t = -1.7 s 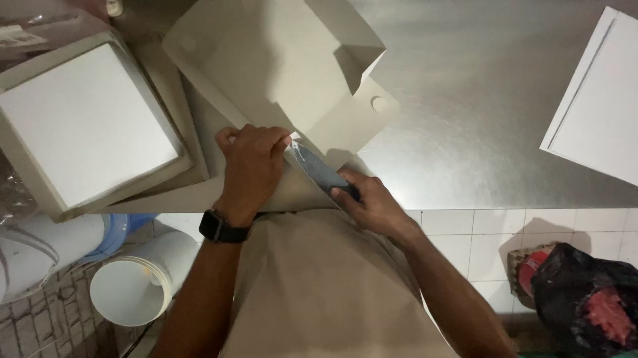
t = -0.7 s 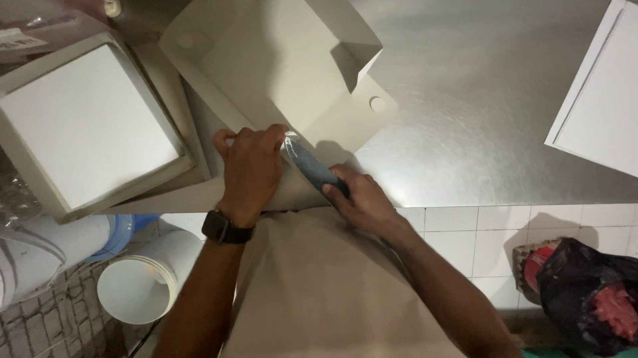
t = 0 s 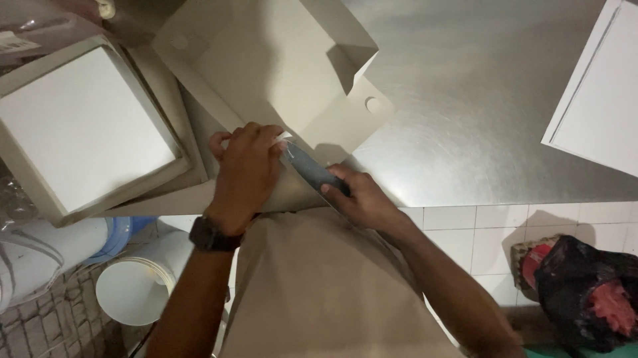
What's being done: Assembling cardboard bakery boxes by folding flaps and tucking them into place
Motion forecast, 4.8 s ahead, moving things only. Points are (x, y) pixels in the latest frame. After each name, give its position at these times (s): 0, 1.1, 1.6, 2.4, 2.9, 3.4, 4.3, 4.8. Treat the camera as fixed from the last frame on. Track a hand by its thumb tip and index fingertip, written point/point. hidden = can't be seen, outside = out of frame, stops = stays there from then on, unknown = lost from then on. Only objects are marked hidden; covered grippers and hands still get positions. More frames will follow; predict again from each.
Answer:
open cardboard bakery box: (277, 77) (270, 80) (269, 80) (266, 80) (266, 81) (265, 80) (258, 81) (258, 83)
dark gray kitchen knife: (324, 178) (318, 178) (314, 179) (309, 178) (308, 180) (305, 179) (300, 179) (297, 179)
left hand: (281, 141)/(282, 135) (268, 143)/(274, 145) (265, 140)/(269, 136) (263, 136)/(266, 139) (269, 134)/(267, 138) (267, 131)/(268, 138) (263, 131)/(260, 144) (256, 129)/(255, 140)
right hand: (322, 187)/(321, 185) (319, 184)/(315, 180) (315, 187)/(314, 183) (309, 182)/(306, 180) (308, 188)/(305, 180) (305, 184)/(305, 182) (297, 183)/(298, 183) (293, 182)/(295, 181)

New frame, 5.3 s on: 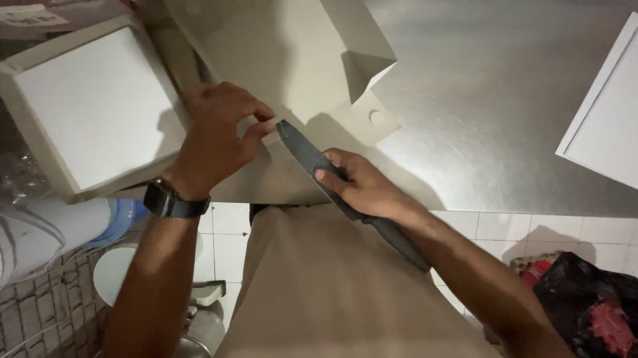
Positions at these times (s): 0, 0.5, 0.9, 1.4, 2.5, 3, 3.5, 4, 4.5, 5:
open cardboard bakery box: (284, 60) (287, 60) (288, 59) (288, 56) (288, 54) (287, 56) (282, 61) (280, 62) (278, 65) (270, 59)
dark gray kitchen knife: (322, 169) (330, 171) (327, 170) (325, 166) (324, 164) (323, 168) (393, 166) (433, 89) (409, 58) (404, 52)
left hand: (273, 121)/(270, 122) (282, 115)/(277, 126) (282, 117)/(277, 121) (284, 113)/(282, 121) (288, 108)/(284, 117) (284, 111)/(279, 118) (281, 118)/(276, 126) (281, 127)/(271, 130) (281, 127)/(276, 128) (288, 133)/(278, 119)
right hand: (321, 169)/(320, 175) (328, 172)/(325, 180) (325, 171)/(324, 175) (318, 168)/(320, 170) (318, 164)/(319, 163) (319, 172)/(318, 177) (394, 177)/(392, 173) (431, 102)/(447, 88) (404, 65)/(421, 50) (406, 69)/(417, 66)

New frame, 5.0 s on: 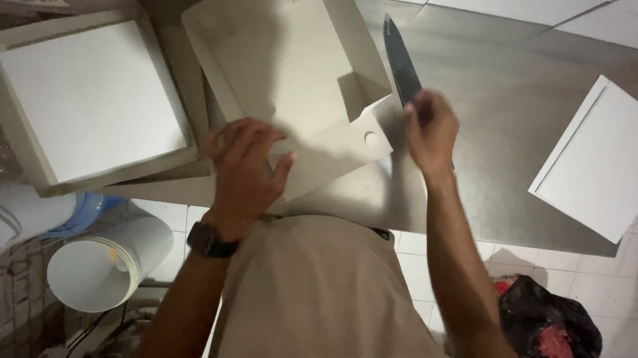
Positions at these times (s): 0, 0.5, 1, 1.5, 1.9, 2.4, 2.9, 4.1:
open cardboard bakery box: (284, 80) (271, 76) (274, 75) (283, 77) (285, 72) (284, 71) (296, 70) (279, 77)
dark gray kitchen knife: (409, 87) (415, 99) stops
left hand: (293, 152)/(285, 138) (360, 109)/(361, 108) (351, 107)/(354, 106) (354, 107)/(360, 109) (356, 102)/(359, 103) (354, 105)/(360, 104) (365, 103)/(362, 115) (351, 117)/(347, 109)
right hand: (407, 102)/(417, 99) (366, 164)/(375, 153) (358, 140)/(366, 140) (358, 119)/(372, 98) (355, 118)/(369, 99) (353, 120)/(368, 100) (360, 117)/(373, 103) (360, 150)/(369, 151)

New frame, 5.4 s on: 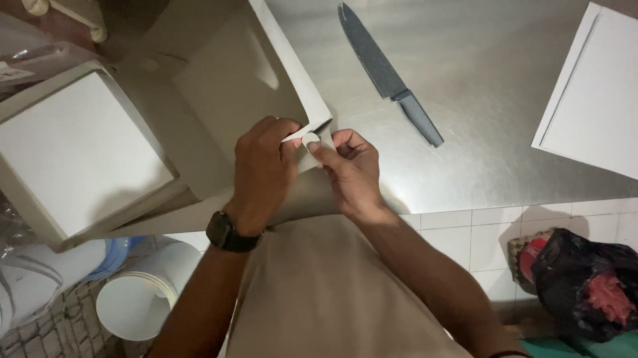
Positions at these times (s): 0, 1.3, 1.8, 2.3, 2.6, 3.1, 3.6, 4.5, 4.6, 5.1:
open cardboard bakery box: (224, 99) (225, 101) (222, 105) (228, 88) (241, 88) (245, 81) (245, 83) (242, 85) (240, 86) (241, 93)
left hand: (291, 139)/(298, 137) (301, 161)/(315, 145) (301, 150)/(300, 145) (265, 190)/(252, 160) (256, 171)/(253, 175) (267, 165)/(270, 168) (273, 169)/(279, 172) (243, 173)/(251, 183) (249, 177)/(235, 157) (238, 190)/(174, 161)
right hand: (311, 147)/(331, 150) (317, 147)/(334, 141) (329, 153)/(330, 132) (352, 117)/(342, 110) (295, 176)/(306, 174) (296, 173)/(309, 161) (290, 174)/(300, 168) (352, 150)/(359, 141) (362, 147)/(371, 137) (332, 162)/(342, 138)

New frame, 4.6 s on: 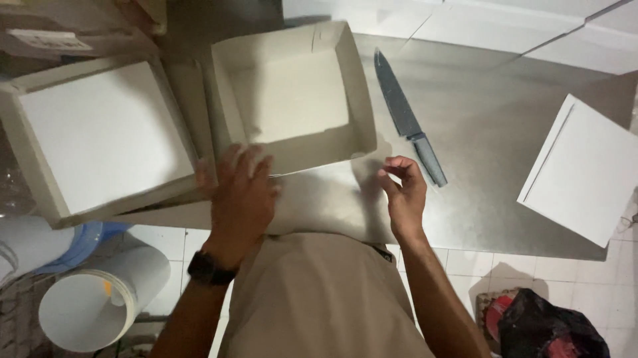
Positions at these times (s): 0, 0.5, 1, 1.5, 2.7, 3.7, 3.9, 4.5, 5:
open cardboard bakery box: (294, 97) (289, 104) (290, 105) (293, 108) (307, 183) (309, 171) (322, 167) (347, 139) (378, 135)
dark gray kitchen knife: (406, 122) (406, 122) (408, 124) (428, 132) (263, 49) (245, 36) (251, 25) stops
left hand: (282, 179)/(273, 158) (266, 190)/(210, 153) (241, 179)/(202, 152) (251, 176)/(229, 137) (241, 235)/(233, 197) (246, 217)/(237, 191) (269, 210)/(249, 187) (297, 183)/(292, 148) (321, 177)/(316, 154)
right hand: (380, 172)/(390, 165) (351, 182)/(363, 162) (427, 172)/(442, 161) (427, 183)/(442, 178) (318, 72)/(320, 58) (304, 86)/(311, 73) (344, 63)/(350, 59) (437, 235)/(442, 240) (493, 246)/(498, 258)

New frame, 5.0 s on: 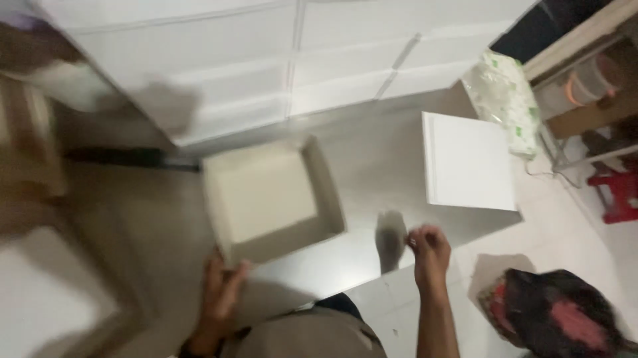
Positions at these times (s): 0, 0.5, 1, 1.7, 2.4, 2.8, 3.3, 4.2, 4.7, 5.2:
open cardboard bakery box: (272, 202) (284, 184) (313, 192) (280, 206) hidden hidden hidden (342, 149) stops
white cardboard sheet with tan back: (470, 162) (456, 138) (454, 133) (349, 173) (325, 185) (325, 185) (349, 151) (245, 235) (241, 221) (238, 216)
left hand: (242, 263)/(233, 246) (278, 249)/(270, 245) (302, 250)/(286, 243) (300, 222)/(311, 219) (296, 241)/(283, 228) (306, 241)/(278, 224) (318, 198)/(290, 182) (245, 316)/(204, 299) (255, 273)/(259, 267) (254, 270)/(259, 269)
right hand: (411, 230)/(420, 237) (488, 163)/(492, 168) (499, 151)/(507, 147) (417, 161)/(419, 159) (393, 176)/(392, 173) (385, 184)/(387, 180) (406, 166)/(406, 171) (309, 248)/(305, 252) (298, 243)/(292, 241) (285, 252)/(278, 249)

